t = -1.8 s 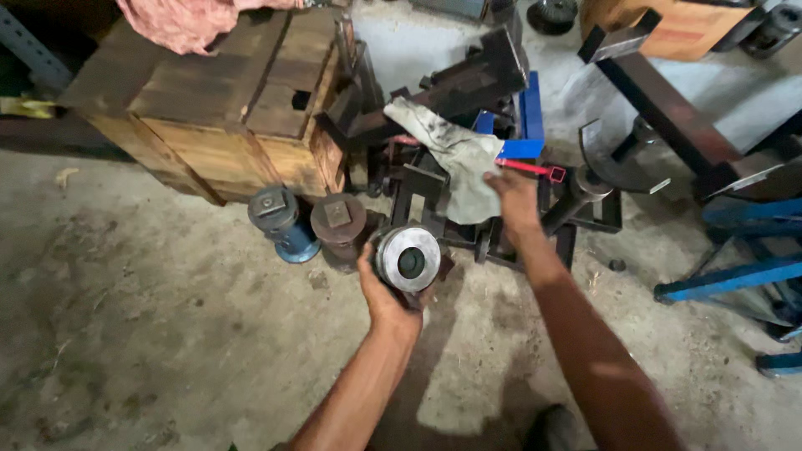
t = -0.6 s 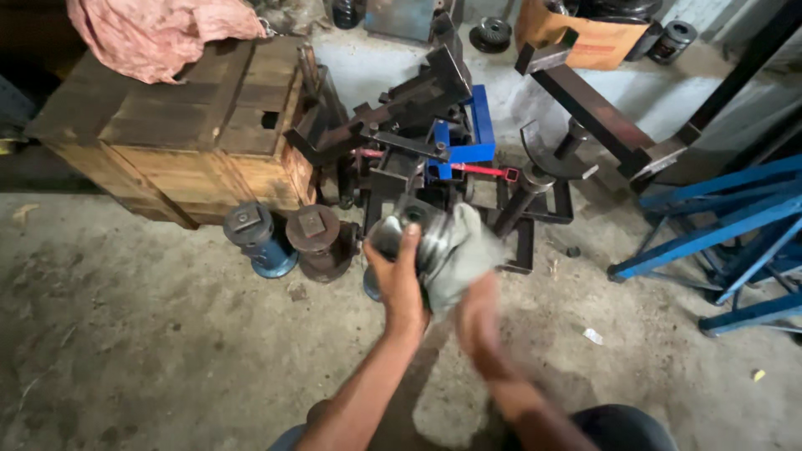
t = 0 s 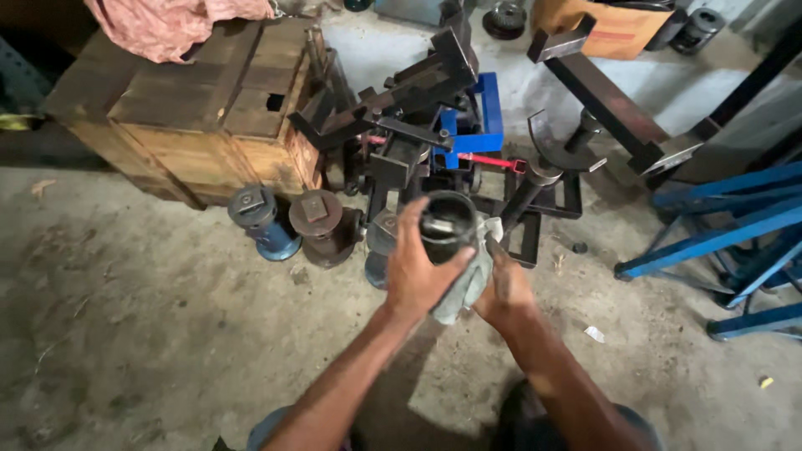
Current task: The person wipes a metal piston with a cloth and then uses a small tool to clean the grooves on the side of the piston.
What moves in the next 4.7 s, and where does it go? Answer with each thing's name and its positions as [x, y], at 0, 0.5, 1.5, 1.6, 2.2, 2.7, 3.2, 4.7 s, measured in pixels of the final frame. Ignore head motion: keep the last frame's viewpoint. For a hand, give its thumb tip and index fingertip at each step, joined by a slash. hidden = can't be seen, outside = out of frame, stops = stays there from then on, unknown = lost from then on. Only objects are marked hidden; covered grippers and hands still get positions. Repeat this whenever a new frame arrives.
cylindrical metal piston: [447, 227] [363, 202] [384, 209] stops
grey cloth rag: [469, 276] [504, 232] [483, 235] [486, 235] [481, 261] [469, 252] [470, 256] [433, 298]
left hand: [471, 251]/[422, 198] [389, 212]/[341, 184] [396, 219]/[359, 191] [392, 217]/[362, 197] [452, 257]/[479, 250] [450, 247]/[467, 238] [452, 247]/[482, 250] [408, 202]/[438, 196]
right hand: [485, 240]/[466, 231] [539, 204]/[517, 195] [518, 208]/[494, 198] [521, 209]/[496, 198] [479, 237]/[481, 225] [470, 224]/[472, 220] [472, 226]/[474, 224] [444, 270]/[443, 261]

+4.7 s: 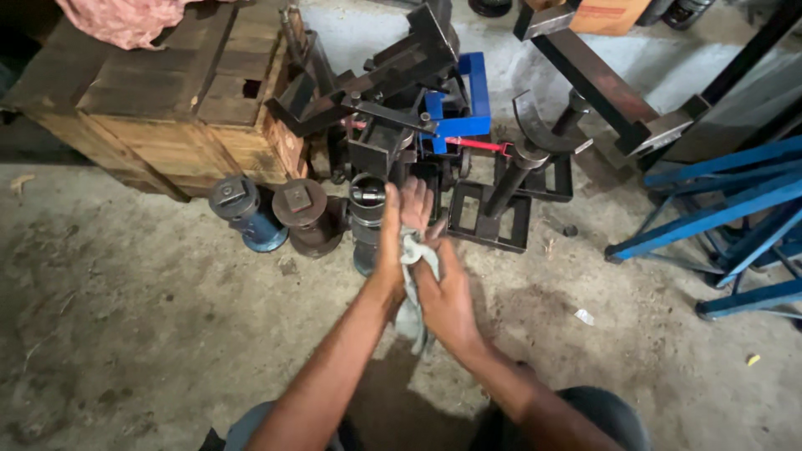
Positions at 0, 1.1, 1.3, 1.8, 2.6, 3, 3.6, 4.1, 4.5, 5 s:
grey cloth rag: [415, 286] [410, 298] [445, 247] [435, 269] [433, 258] [443, 251] [450, 245] [453, 247] [467, 234] [453, 221]
left hand: [389, 189]/[422, 182] [379, 182]/[406, 178] [403, 201]/[437, 186] [411, 217]/[428, 204] [398, 207]/[421, 201] [394, 204]/[429, 190] [434, 216]/[465, 217] [449, 262]/[459, 203] [435, 232]/[433, 175] [439, 208]/[432, 200]
right hand: [425, 257]/[425, 248] [423, 270]/[426, 258] [454, 228]/[461, 219] [447, 240]/[445, 235] [440, 237]/[444, 223] [450, 233]/[458, 220] [460, 222]/[467, 212] [464, 217]/[474, 208] [484, 199]/[480, 196] [483, 211]/[465, 199]

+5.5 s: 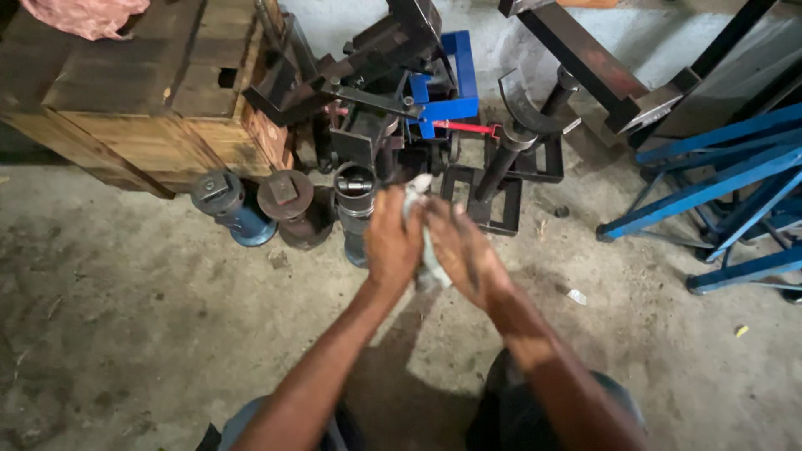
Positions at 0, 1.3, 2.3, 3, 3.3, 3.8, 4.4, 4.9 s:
grey cloth rag: [424, 234] [396, 244] [478, 268] [403, 239] [434, 255] [407, 230] [418, 227] [441, 224]
left hand: [420, 202]/[406, 191] [391, 190]/[388, 198] [482, 257]/[472, 246] [404, 197]/[399, 197] [429, 215]/[419, 203] [404, 189]/[399, 193] [400, 188]/[403, 184] [419, 197]/[417, 189]
right hand: [457, 205]/[427, 204] [444, 232]/[416, 231] [478, 211]/[457, 207] [440, 237]/[421, 238] [460, 211]/[419, 209] [444, 219]/[411, 217] [474, 198]/[452, 193] [465, 211]/[465, 206]

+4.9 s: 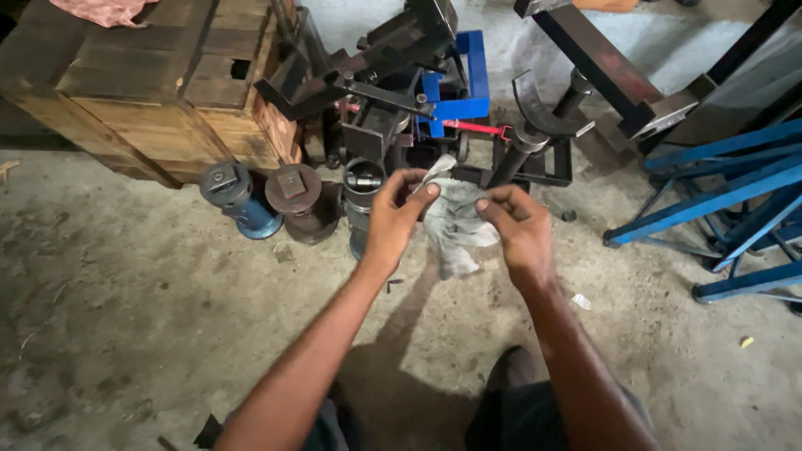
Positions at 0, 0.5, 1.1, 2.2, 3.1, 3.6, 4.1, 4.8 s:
grey cloth rag: [455, 218] [494, 219] [491, 226] [411, 237] [480, 213] [434, 237] [431, 238] [448, 197]
left hand: [434, 190]/[432, 182] [448, 204]/[448, 196] [468, 228]/[464, 214] [388, 177]/[395, 169] [457, 217]/[464, 223] [453, 211]/[443, 174] [431, 193]/[431, 183] [436, 199]/[445, 177]
right hand: [480, 206]/[481, 201] [523, 189]/[519, 190] [527, 186]/[525, 181] [445, 256]/[435, 240] [528, 180]/[528, 184] [495, 189]/[449, 186] [478, 197]/[422, 196] [487, 195]/[437, 199]

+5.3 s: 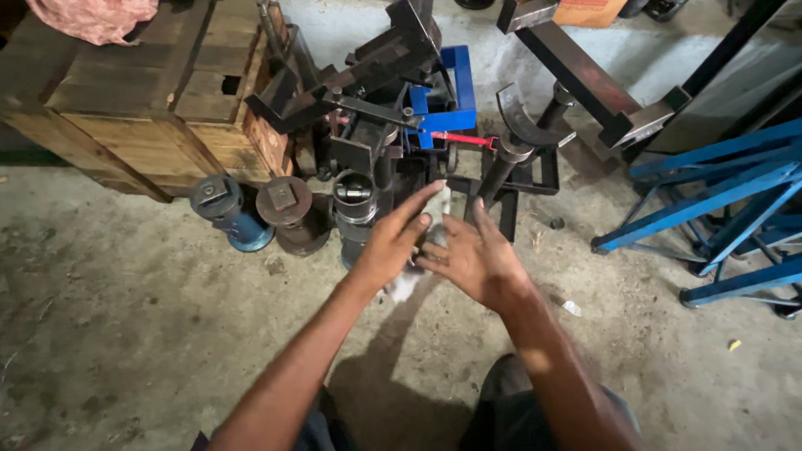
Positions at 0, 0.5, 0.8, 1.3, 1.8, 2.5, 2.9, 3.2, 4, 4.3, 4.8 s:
grey cloth rag: [426, 238] [421, 250] [428, 224] [428, 229] [423, 215] [433, 235] [435, 218] [425, 221] [425, 232] [417, 253] [435, 218]
left hand: [428, 214]/[438, 186] [393, 188]/[411, 194] [415, 203]/[423, 202] [485, 261]/[485, 228] [466, 246]/[466, 213] [426, 214]/[428, 203] [422, 208]/[430, 185] [412, 208]/[420, 206] [424, 212]/[426, 208] [386, 189]/[415, 196] [424, 211]/[428, 206]
right hand: [482, 199]/[424, 214] [475, 208]/[420, 217] [458, 216]/[409, 213] [501, 194]/[465, 196] [491, 208]/[460, 196] [462, 237]/[449, 194] [443, 247]/[456, 192] [431, 272]/[432, 209] [435, 260]/[442, 200] [436, 257]/[462, 186] [409, 283]/[444, 207]

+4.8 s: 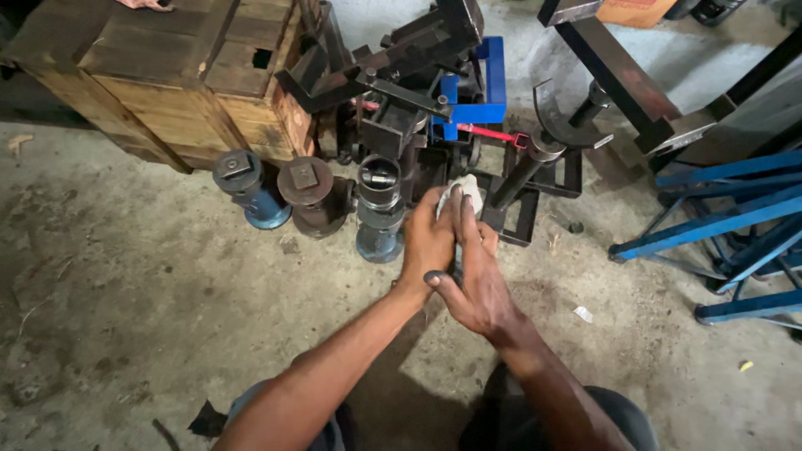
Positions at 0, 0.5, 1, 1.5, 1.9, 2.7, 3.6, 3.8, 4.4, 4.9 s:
grey cloth rag: [461, 210] [457, 246] [476, 263] [479, 259] [461, 266] [470, 245] [457, 231] [469, 232] [469, 244] [435, 282]
left hand: [452, 203]/[454, 197] [442, 187]/[460, 200] [485, 225]/[482, 225] [473, 214]/[495, 214] [478, 211]/[488, 225] [455, 198]/[482, 190] [440, 198]/[450, 196] [443, 192]/[457, 192] [441, 199]/[474, 186] [416, 186]/[445, 180]
right hand: [432, 275]/[476, 200] [449, 267]/[503, 183] [489, 233]/[529, 164] [485, 227]/[479, 201] [474, 238]/[463, 224] [522, 234]/[498, 185] [498, 223]/[489, 215] [508, 222]/[492, 208] [470, 222]/[469, 216] [441, 251]/[445, 242]

